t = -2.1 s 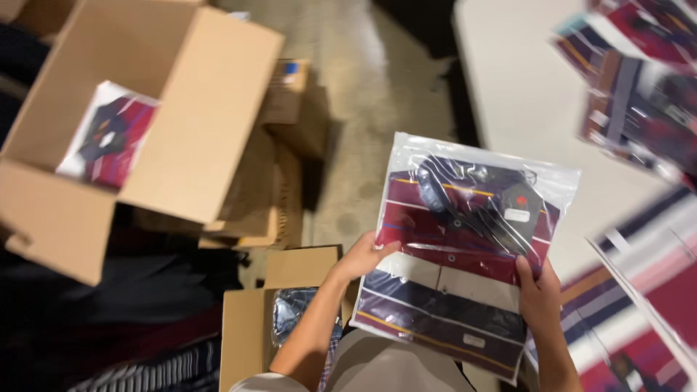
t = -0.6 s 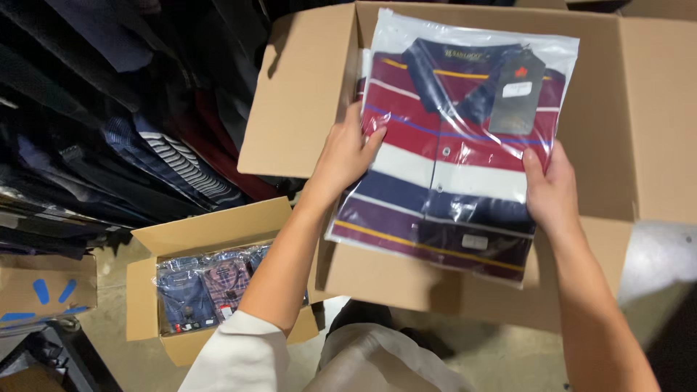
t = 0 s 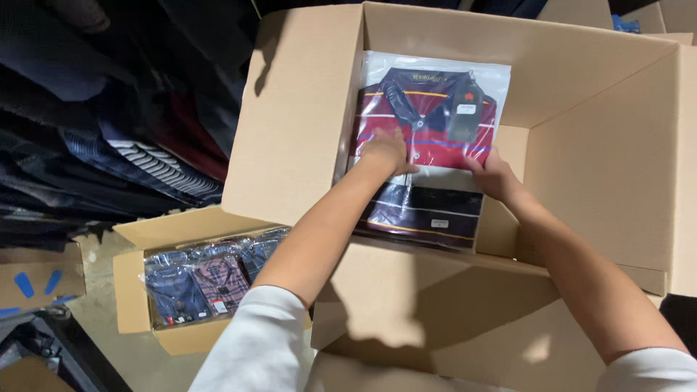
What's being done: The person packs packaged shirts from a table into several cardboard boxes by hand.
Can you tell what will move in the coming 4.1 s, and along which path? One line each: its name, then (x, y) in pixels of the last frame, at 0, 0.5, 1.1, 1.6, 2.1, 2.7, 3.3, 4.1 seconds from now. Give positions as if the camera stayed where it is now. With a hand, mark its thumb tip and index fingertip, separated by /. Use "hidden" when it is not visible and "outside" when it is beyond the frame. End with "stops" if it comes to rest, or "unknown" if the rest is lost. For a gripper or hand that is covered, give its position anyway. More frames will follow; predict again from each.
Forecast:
left hand: (416, 174)/(395, 130) (540, 207)/(541, 179) outside outside outside outside outside outside
right hand: (460, 153)/(477, 155) (524, 211)/(526, 191) outside outside outside outside outside outside

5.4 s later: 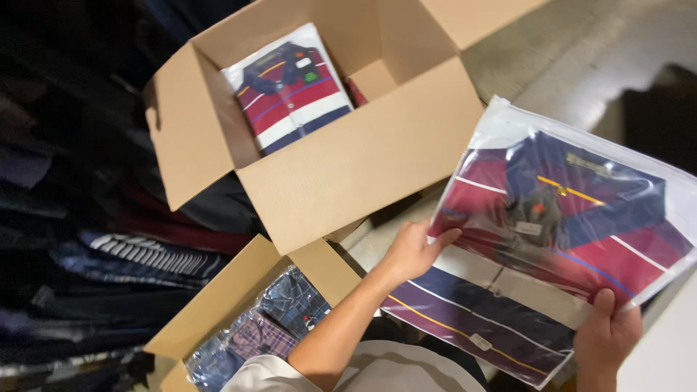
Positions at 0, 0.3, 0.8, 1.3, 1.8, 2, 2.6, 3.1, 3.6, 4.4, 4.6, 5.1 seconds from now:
bagged maroon, white and navy striped polo: (534, 242) (465, 154) (301, 61) (277, 71) (294, 95) (276, 78) hidden hidden hidden hidden hidden hidden
left hand: (459, 231)/(455, 229) (390, 162)/(379, 145) (269, 89)/(235, 82) (272, 101)/(234, 78) (301, 133)/(270, 107) (293, 76)/(283, 76) (547, 225)/(550, 227) outside outside/(657, 388) outside outside outside
right hand: (609, 293)/(600, 289) (535, 166)/(529, 164) (374, 45)/(375, 41) (316, 42)/(316, 39) (321, 91)/(346, 84) (324, 81)/(338, 82) (525, 285)/(522, 281) outside outside outside outside outside

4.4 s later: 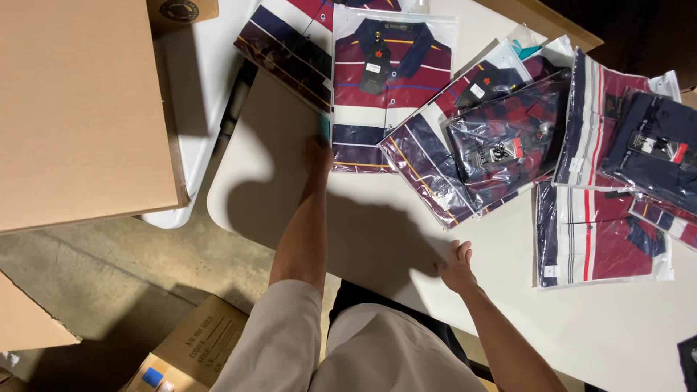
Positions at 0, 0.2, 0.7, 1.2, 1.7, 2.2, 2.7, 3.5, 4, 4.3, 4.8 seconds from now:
bagged turquoise polo shirt: (325, 127) (324, 126) (318, 195) (545, 310) (592, 383) (448, 390) outside outside outside outside outside
left hand: (324, 136)/(321, 138) (330, 132)/(329, 142) (340, 199)/(344, 219) outside (531, 358)/(493, 361) outside outside outside outside outside outside
right hand: (438, 263)/(455, 241) (433, 265)/(454, 242) (424, 250)/(437, 238) (514, 270)/(499, 267) (630, 354)/(627, 351) (529, 346)/(520, 308) (177, 391)/(184, 341) outside outside outside/(4, 77) outside

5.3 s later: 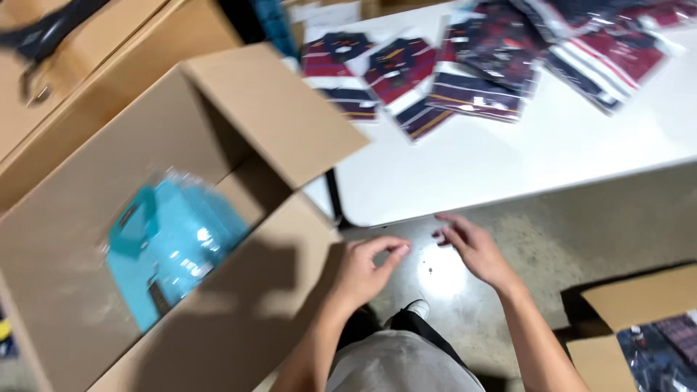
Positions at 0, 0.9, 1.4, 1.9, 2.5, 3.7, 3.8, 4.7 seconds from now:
bagged red and navy plaid shirt: (499, 46) (499, 46) (499, 46) (498, 39) (452, 91) outside outside outside
left hand: (404, 250)/(409, 243) (453, 169)/(451, 171) (424, 139)/(421, 144) (423, 146)/(419, 155) (405, 114)/(412, 134) (677, 157)/(657, 152) outside/(693, 170) outside
right hand: (441, 230)/(434, 217) (519, 211)/(514, 217) (523, 102)/(518, 103) (507, 54)/(513, 67) (473, 96)/(471, 103) outside outside outside

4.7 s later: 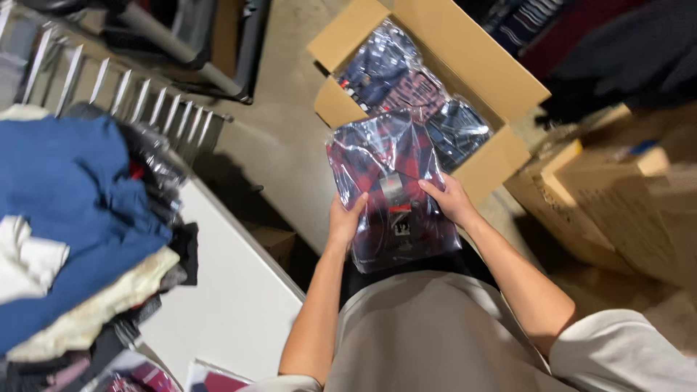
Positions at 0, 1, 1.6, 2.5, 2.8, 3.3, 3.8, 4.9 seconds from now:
bagged red and navy plaid shirt: (392, 191) (449, 156) (447, 148) (438, 144) (438, 144) (438, 144) (438, 144) hidden
left hand: (372, 195)/(360, 190) (427, 139)/(422, 142) (424, 136)/(424, 135) (402, 140)/(403, 143) (412, 128)/(415, 133) (431, 150)/(429, 160) (363, 228)/(359, 232) (371, 342)/(366, 339)
right hand: (416, 184)/(423, 189) (463, 181)/(463, 179) (455, 170)/(456, 168) (431, 167)/(423, 168) (422, 177)/(423, 176) (386, 221)/(387, 216) (287, 272)/(293, 271) (264, 300)/(268, 295)

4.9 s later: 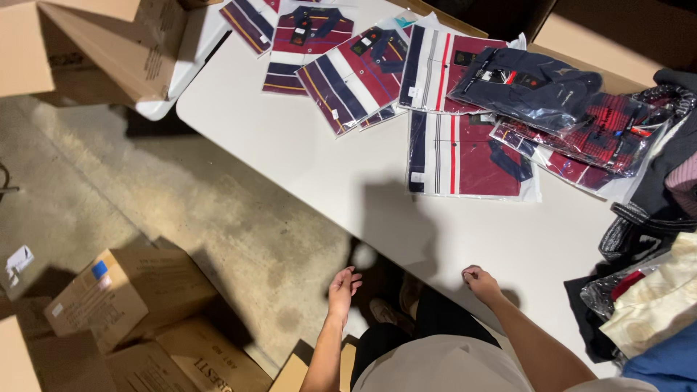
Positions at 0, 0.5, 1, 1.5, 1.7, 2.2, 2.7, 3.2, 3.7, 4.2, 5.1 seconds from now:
bagged turquoise polo shirt: (404, 21) (404, 21) (404, 21) (404, 21) (404, 21) (400, 22) outside (473, 8) (556, 222) (486, 206) (155, 132)
left hand: (348, 272)/(354, 268) (371, 208)/(374, 207) (366, 158)/(370, 160) (365, 41)/(362, 51) (385, 14)/(385, 13) (401, 24)/(392, 20) outside outside (527, 185)/(506, 182) (435, 171)/(435, 167) (88, 166)/(98, 162)
right hand: (465, 274)/(463, 276) (461, 246)/(458, 243) (441, 170)/(450, 154) (437, 142)/(448, 129) (434, 143)/(447, 132) (431, 146)/(442, 137) (435, 151)/(447, 135) (453, 156)/(483, 130) (580, 264)/(576, 264) (533, 229)/(532, 226) (206, 119)/(217, 114)

